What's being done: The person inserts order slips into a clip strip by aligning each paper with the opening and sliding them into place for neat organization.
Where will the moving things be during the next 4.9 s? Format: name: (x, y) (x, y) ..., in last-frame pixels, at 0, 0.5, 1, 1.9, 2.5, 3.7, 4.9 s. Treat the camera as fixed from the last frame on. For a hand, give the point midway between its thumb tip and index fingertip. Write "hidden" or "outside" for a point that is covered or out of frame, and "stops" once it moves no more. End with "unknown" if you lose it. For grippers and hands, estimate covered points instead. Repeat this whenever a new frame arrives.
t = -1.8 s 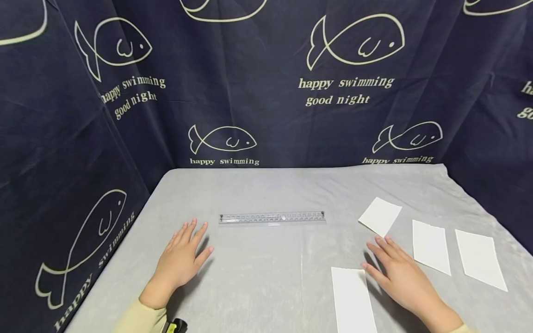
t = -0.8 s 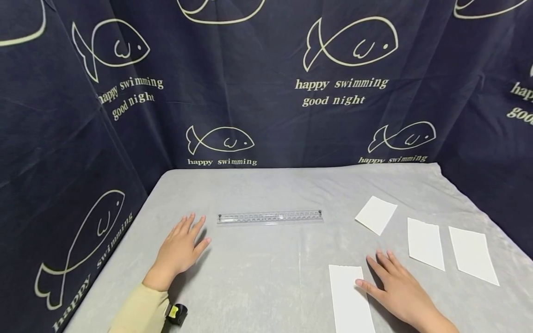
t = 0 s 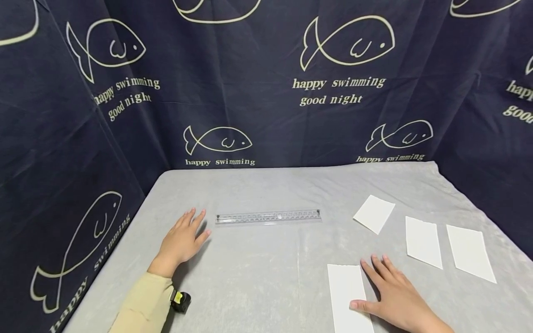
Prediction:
white paper order slip: (350, 302) (350, 301) (347, 301) (348, 295) (340, 275) (329, 264) (316, 258)
right hand: (363, 283) (360, 291) (355, 295) (355, 289) (349, 274) (338, 265) (325, 260)

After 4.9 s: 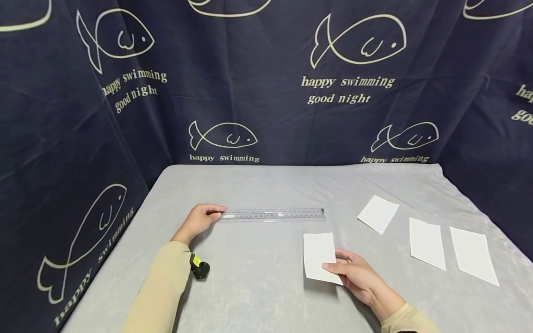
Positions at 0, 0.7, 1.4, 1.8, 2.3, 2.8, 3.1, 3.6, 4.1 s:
white paper order slip: (321, 257) (312, 253) (303, 251) (299, 249) (298, 242) (295, 240) (293, 239) (289, 238) (286, 238)
right hand: (330, 259) (322, 255) (313, 253) (310, 251) (308, 245) (305, 242) (303, 241) (299, 240) (296, 240)

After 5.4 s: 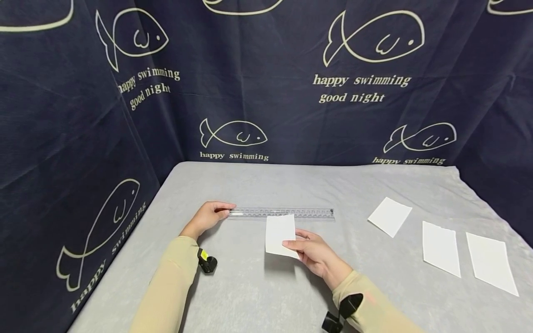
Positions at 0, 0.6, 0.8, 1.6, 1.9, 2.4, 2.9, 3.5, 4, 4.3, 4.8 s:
white paper order slip: (281, 236) (273, 237) (271, 237) (263, 238) (259, 239) (255, 240) (251, 237) (247, 236) (243, 234) (241, 233) (237, 230)
right hand: (290, 239) (283, 240) (281, 240) (271, 241) (268, 241) (262, 241) (259, 239) (256, 239) (251, 239) (249, 238) (243, 236)

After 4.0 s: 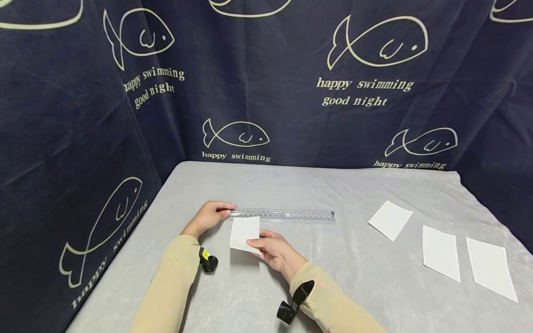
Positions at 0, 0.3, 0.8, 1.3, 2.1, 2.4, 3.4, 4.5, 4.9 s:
white paper order slip: (245, 234) (242, 233) (238, 230) (234, 226) (232, 228) (233, 227) (236, 225) (243, 225) (247, 225)
right hand: (253, 239) (250, 238) (245, 236) (240, 235) (241, 233) (242, 232) (245, 229) (252, 227) (256, 227)

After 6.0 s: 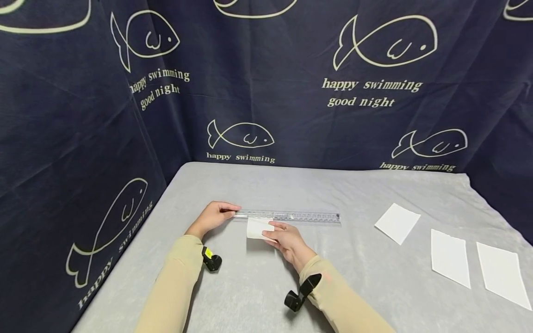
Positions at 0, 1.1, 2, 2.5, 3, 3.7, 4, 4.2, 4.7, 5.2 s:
white paper order slip: (261, 227) (265, 227) (265, 227) (269, 227) (273, 228) (278, 228) (280, 228) (282, 229) (285, 229) (290, 229)
right hand: (270, 230) (275, 229) (275, 229) (279, 229) (283, 230) (288, 230) (290, 230) (292, 230) (296, 230) (301, 230)

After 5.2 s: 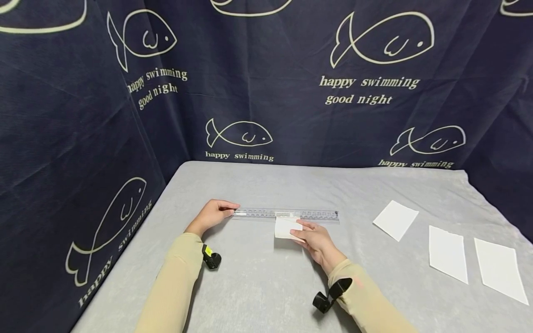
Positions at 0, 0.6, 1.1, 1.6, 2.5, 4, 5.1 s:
white paper order slip: (288, 227) (293, 227) (298, 227) (302, 227) (312, 228) (326, 229) (330, 236)
right hand: (299, 228) (303, 228) (309, 228) (313, 228) (324, 229) (337, 230) (344, 234)

